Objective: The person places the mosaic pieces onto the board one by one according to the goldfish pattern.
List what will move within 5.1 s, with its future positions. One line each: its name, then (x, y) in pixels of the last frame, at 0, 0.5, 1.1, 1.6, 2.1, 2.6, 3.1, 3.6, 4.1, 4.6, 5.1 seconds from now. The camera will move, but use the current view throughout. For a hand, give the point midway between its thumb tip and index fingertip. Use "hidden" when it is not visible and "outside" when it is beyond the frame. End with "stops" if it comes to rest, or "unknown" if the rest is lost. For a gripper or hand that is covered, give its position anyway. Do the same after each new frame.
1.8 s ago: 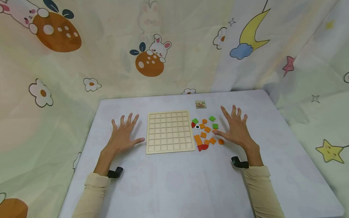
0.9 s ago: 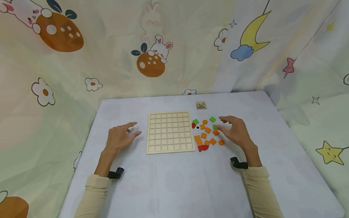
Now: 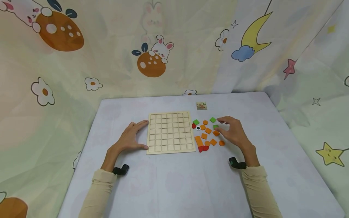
round orange mosaic piece: (206, 122) (206, 122) (206, 122) (206, 122) (206, 122) (205, 122) (206, 123) (206, 122) (203, 123) (202, 124) (198, 124)
right hand: (218, 125) (214, 125) (209, 124) (207, 123) (207, 123) (206, 124) (207, 123) (206, 123) (204, 123) (201, 124) (197, 125)

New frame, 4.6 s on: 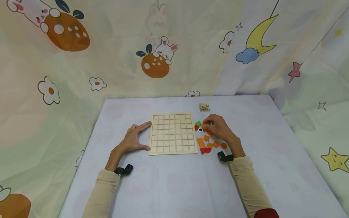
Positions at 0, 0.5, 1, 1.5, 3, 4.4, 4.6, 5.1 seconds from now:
round orange mosaic piece: (204, 125) (201, 126) (197, 127) (193, 127) (184, 128) (174, 132) (172, 132) (167, 134)
right hand: (204, 126) (200, 127) (197, 127) (194, 128) (183, 130) (173, 133) (172, 134) (167, 134)

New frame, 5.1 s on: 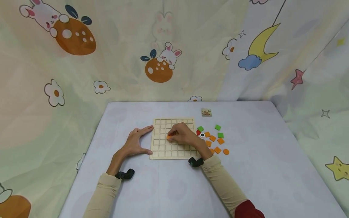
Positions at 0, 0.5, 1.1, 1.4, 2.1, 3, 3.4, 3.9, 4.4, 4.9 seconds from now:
round orange mosaic piece: (169, 137) (165, 140) (161, 140) (160, 141) (157, 142) stops
right hand: (169, 138) (165, 140) (160, 141) (159, 142) (156, 142) (156, 143) (156, 143) (160, 141) (169, 138) (181, 138)

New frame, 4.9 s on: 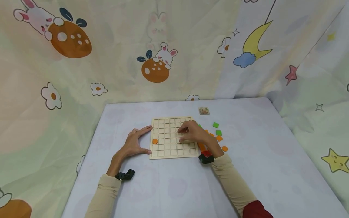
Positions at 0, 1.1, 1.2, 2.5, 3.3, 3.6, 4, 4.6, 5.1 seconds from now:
round orange mosaic piece: (210, 149) (210, 149) (210, 149) (210, 149) (210, 147) (208, 144) (206, 142) (203, 140) (200, 140)
right hand: (179, 137) (207, 141) (208, 142) (212, 151) (211, 148) (209, 145) (207, 144) (204, 142) (201, 142)

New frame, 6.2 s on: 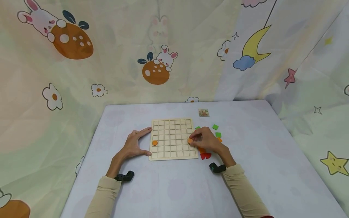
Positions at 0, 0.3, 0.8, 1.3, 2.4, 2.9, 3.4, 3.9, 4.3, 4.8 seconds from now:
round orange mosaic piece: (190, 141) (188, 141) (187, 141) (184, 140) (175, 137) (173, 137) (171, 136) (170, 136) (168, 136) (166, 136)
right hand: (191, 143) (189, 143) (188, 143) (184, 142) (175, 138) (174, 137) (171, 137) (170, 137) (168, 136) (166, 137)

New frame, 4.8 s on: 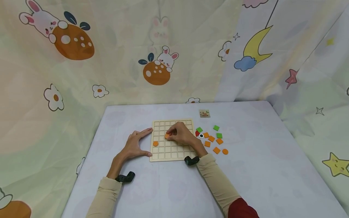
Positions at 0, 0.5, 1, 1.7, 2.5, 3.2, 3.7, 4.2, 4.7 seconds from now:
round orange mosaic piece: (167, 136) (165, 135) (162, 135) (159, 133) stops
right hand: (167, 137) (165, 136) (162, 136) (158, 134) (157, 133) (157, 133) (159, 134) (169, 134) (182, 135)

